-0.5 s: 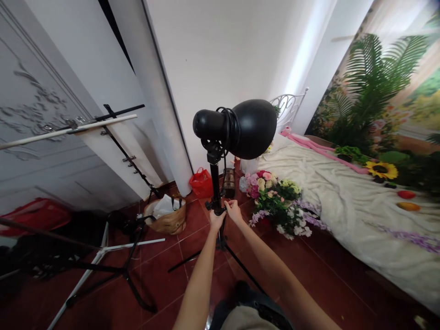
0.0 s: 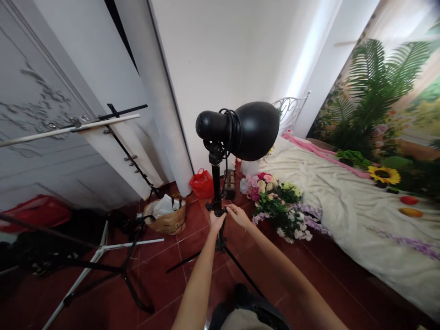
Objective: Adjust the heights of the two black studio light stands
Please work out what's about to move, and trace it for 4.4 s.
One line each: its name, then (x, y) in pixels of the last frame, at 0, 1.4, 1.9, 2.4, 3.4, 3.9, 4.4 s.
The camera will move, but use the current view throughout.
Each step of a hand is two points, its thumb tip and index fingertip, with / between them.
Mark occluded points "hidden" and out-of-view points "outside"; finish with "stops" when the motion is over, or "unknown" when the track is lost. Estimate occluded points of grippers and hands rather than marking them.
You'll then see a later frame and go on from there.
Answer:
black light stand with dome lamp: (216, 174) (215, 175) (209, 166) (209, 166) hidden hidden hidden
left hand: (225, 213)/(224, 213) (223, 224)/(218, 217) (247, 318)/(246, 315) outside unknown

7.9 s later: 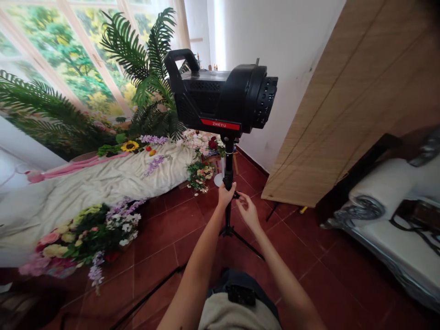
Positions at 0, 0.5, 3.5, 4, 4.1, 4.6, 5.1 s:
left hand: (236, 184)/(233, 184) (236, 185)/(233, 184) outside outside outside outside outside
right hand: (239, 200)/(239, 194) (243, 190)/(237, 204) outside unknown

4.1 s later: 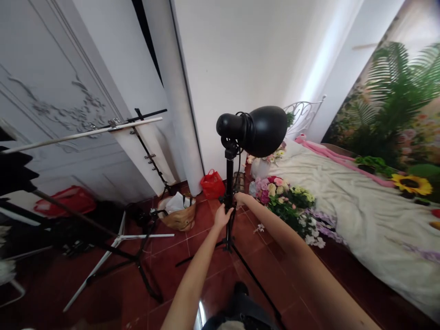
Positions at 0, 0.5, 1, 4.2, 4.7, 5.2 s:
black light stand with dome lamp: (230, 171) (228, 171) (227, 172) (230, 146) (229, 142) (228, 146)

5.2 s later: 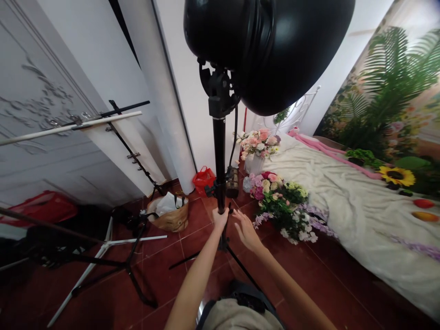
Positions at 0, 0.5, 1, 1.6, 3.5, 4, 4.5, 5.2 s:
black light stand with dome lamp: (219, 148) (218, 149) (217, 150) (218, 149) (224, 153) (217, 147) (249, 239) hidden
left hand: (228, 209)/(226, 212) (228, 209)/(227, 212) (229, 209)/(227, 213) (229, 209)/(227, 214) (230, 211)/(227, 213) (231, 208)/(227, 210) outside unknown
right hand: (237, 225)/(232, 216) (235, 209)/(232, 205) (233, 213)/(233, 208) (231, 210)/(230, 210) (248, 292)/(247, 299) outside unknown

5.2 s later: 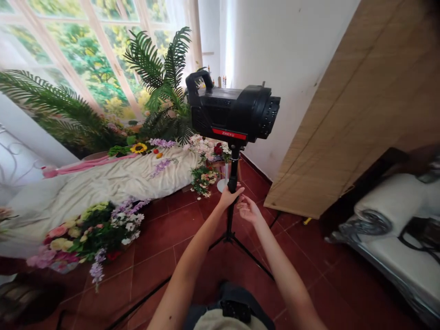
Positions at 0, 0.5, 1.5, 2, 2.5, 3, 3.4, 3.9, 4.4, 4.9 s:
black light stand with ZHEYU LED light: (234, 165) (235, 165) (235, 165) (235, 166) (235, 164) (235, 160) (238, 149) (239, 137) stops
right hand: (243, 197)/(242, 199) (242, 196)/(244, 199) (240, 197)/(240, 200) (241, 194)/(243, 193) (230, 191)/(236, 179) (226, 184)/(229, 179) (225, 175)/(230, 170) (226, 164)/(229, 158) (235, 177)/(239, 165) (244, 210)/(241, 200)

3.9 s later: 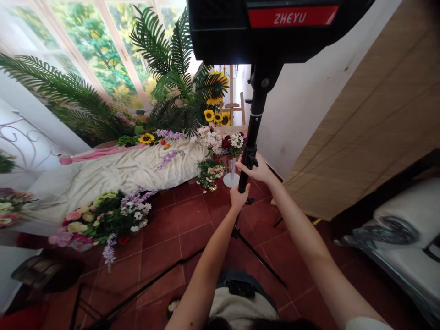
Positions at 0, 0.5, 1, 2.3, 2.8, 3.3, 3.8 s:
right hand: (237, 165)/(241, 157) (247, 180)/(252, 165) (254, 215)/(251, 204) (251, 204)/(252, 197) (251, 200)/(253, 205) (253, 197)/(250, 208) (253, 194)/(251, 207)

